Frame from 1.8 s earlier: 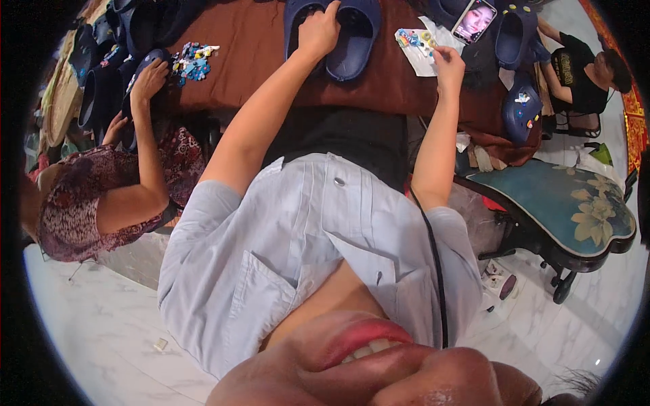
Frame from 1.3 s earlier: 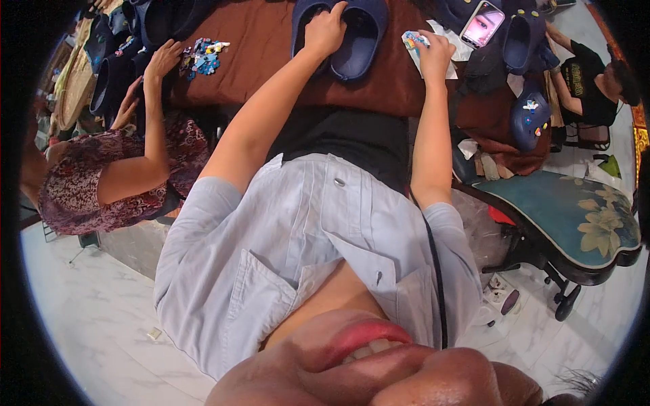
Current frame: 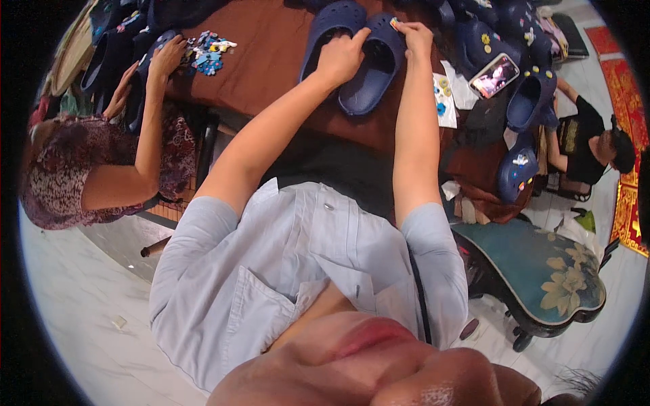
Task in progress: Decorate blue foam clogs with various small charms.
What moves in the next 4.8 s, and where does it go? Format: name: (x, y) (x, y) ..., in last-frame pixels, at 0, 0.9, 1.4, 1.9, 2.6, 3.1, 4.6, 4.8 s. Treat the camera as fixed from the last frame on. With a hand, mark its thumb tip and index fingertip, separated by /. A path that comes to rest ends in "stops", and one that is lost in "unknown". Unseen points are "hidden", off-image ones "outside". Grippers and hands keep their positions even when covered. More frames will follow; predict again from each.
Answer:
navy foam clog (right shoe): (373, 64) (367, 74) (365, 80) (373, 77) (373, 80) (369, 79) (353, 70) (346, 71)
navy foam clog (left shoe): (325, 43) (324, 47) (330, 43) (325, 59) (325, 59) (323, 59) (300, 71) (300, 71)
left hand: (360, 52)/(369, 31) (356, 55)/(364, 33) (353, 62)/(361, 31) (374, 57)/(388, 35) (371, 49)/(381, 37) (366, 46)/(378, 34) (389, 37)/(389, 30) (386, 33)/(388, 25)
right hand: (394, 25)/(399, 25) (385, 29)/(391, 25) (396, 29)/(397, 27) (397, 33)/(401, 31) (401, 40)/(401, 31) (390, 37)/(392, 38) (401, 38)/(404, 34) (394, 37)/(398, 32)

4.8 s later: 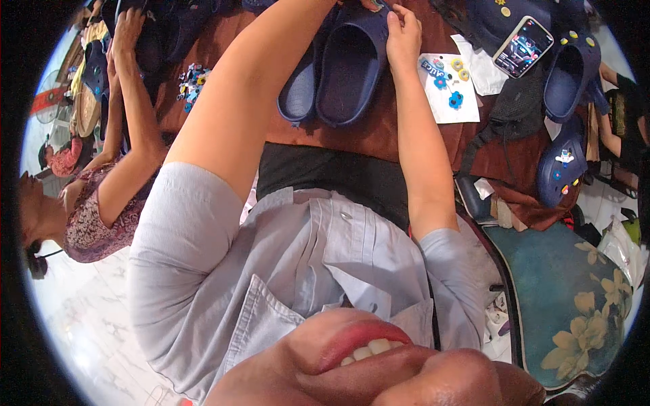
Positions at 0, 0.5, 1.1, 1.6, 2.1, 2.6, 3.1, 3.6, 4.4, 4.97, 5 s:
navy foam clog (right shoe): (351, 63) (354, 54) (376, 57) (373, 61) (373, 67) (373, 65) (375, 56) (376, 58) (371, 66) (380, 73) (379, 74)
navy foam clog (left shoe): (301, 73) (301, 73) (328, 56) (325, 63) (324, 66) (324, 62) (326, 53) (325, 60) (326, 70) (338, 85) (337, 86)
blue and white lettering charm: (436, 72) (436, 72) (441, 63) (391, 26) (383, 26) (388, 27) (392, 20) (392, 32) stops
round yellow charm: (457, 64) (457, 64) (457, 64) (457, 64) (457, 64) (457, 64) (457, 64) (457, 64) (411, 19) (355, 11) (354, 12)
left hand: (384, 12)/(388, 1) (366, 3)/outside outside (360, 42)/(365, 21) (351, 43)/(364, 24) (351, 40)/(365, 21) (352, 32)/(367, 16) (358, 33)/(364, 17) (354, 38)/(353, 24) (364, 43)/(359, 27) (364, 43)/(358, 27)
right hand: (394, 15)/(399, 8) (423, 9)/(427, 4) (452, 66)/(457, 63) (406, 33)/(411, 29) (399, 37)/(407, 31) (402, 37)/(413, 33) (397, 30)/(413, 38) (472, 28)/(476, 29) (422, 18)/(428, 14) (376, 11)/(373, 4) (376, 10)/(373, 3)

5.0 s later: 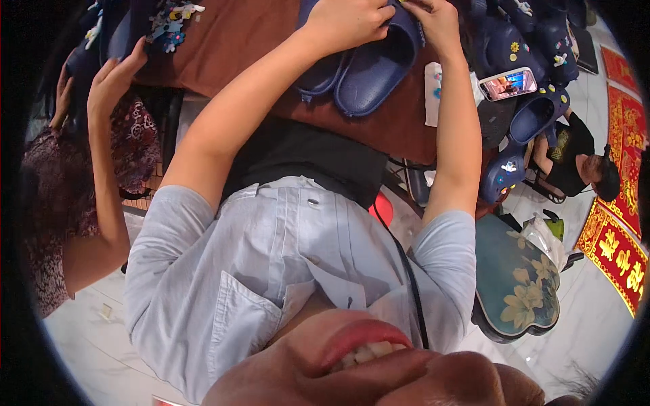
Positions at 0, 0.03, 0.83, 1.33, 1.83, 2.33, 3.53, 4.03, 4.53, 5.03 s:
navy foam clog (left shoe): (322, 59) (321, 59) (321, 53) (322, 51) (323, 54) (322, 49) (332, 28) stops
left hand: (385, 30)/(388, 14) (386, 30)/(388, 14) (386, 33)/(389, 15) (386, 32)/(390, 14) (384, 32)/(391, 15) (383, 30)/(389, 14) (372, 27)/(388, 12) stops
right hand: (404, 4)/outside (405, 4)/outside (403, 5)/(409, 3) (409, 6)/(410, 1) (403, 4)/(406, 0) (400, 3)/outside outside outside (388, 3)/outside (390, 8)/outside

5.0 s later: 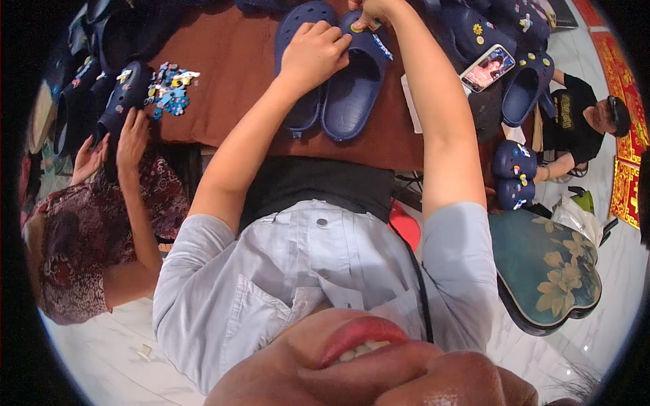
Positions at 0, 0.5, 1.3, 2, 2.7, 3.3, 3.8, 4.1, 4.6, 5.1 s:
navy foam clog (right shoe): (355, 77) (353, 74) (345, 74) (344, 76) (342, 75) (334, 75) (327, 79) (326, 82) (333, 78) (339, 73)
small teal charm: hidden hidden (427, 87) (427, 87) (427, 87) (427, 87) (431, 74) (433, 67) (437, 55) (304, 6)
left hand: (342, 57)/(351, 39) (350, 38)/(342, 28) (349, 35)/(368, 15) (353, 41)/(372, 19) (355, 24)/(366, 1) (385, 34)/(398, 24) (408, 90)/(425, 83) (423, 80)/(428, 77) (421, 54)/(424, 48) (297, 3)/(290, 3)
right hand: (358, 33)/(354, 12) (356, 23)/(361, 15) (388, 30)/(385, 23) (387, 35)/(380, 31) (388, 30)/(378, 28) (368, 29)/(369, 24) (371, 28)/(366, 29) (373, 31)/(369, 31) (371, 35)/(368, 34) (378, 32)/(376, 31)

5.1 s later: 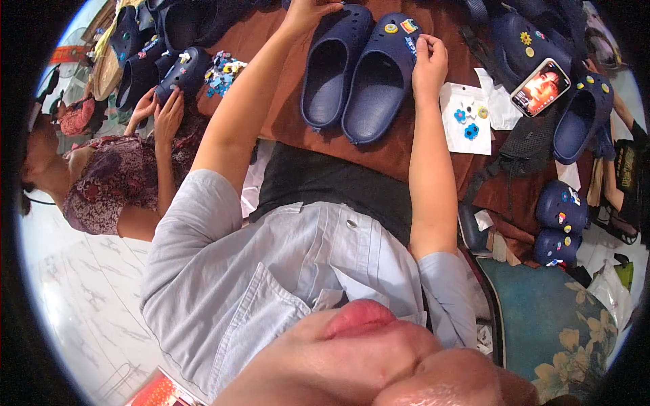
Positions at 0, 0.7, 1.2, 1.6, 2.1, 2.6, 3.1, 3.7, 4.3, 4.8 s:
navy foam clog (left shoe): (333, 67) (331, 69) (337, 71) (335, 68) (332, 66) (347, 75) (342, 67) (342, 67) (331, 73) (331, 68)
left hand: (343, 8)/(337, 8) (338, 22)/(342, 18) (340, 18)/(339, 20) (349, 16)/(350, 11) (341, 21)/(347, 7) (440, 33)/(439, 27) (446, 106)/(463, 102) outside (354, 17)/(359, 13) (345, 20)/(355, 18)

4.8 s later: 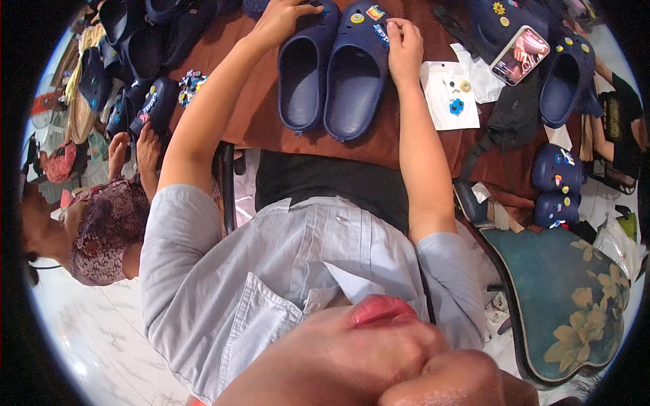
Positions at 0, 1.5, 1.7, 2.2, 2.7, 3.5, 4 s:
navy foam clog (left shoe): (305, 67) (298, 66) (300, 64) (297, 64) (304, 53) (304, 53) (301, 69)
left hand: (311, 15)/(321, 11) (320, 10)/outside (320, 13)/(334, 6) (315, 8)/(334, 3) (436, 54)/(433, 47) (449, 92)/(451, 89) (310, 15)/(303, 14)
right hand: (391, 24)/(392, 22) (382, 23)/(383, 21) (384, 24)/(386, 22) (384, 23)/(386, 21) (405, 25)/(411, 29) (392, 21)/(391, 22) (391, 24)/(391, 23)

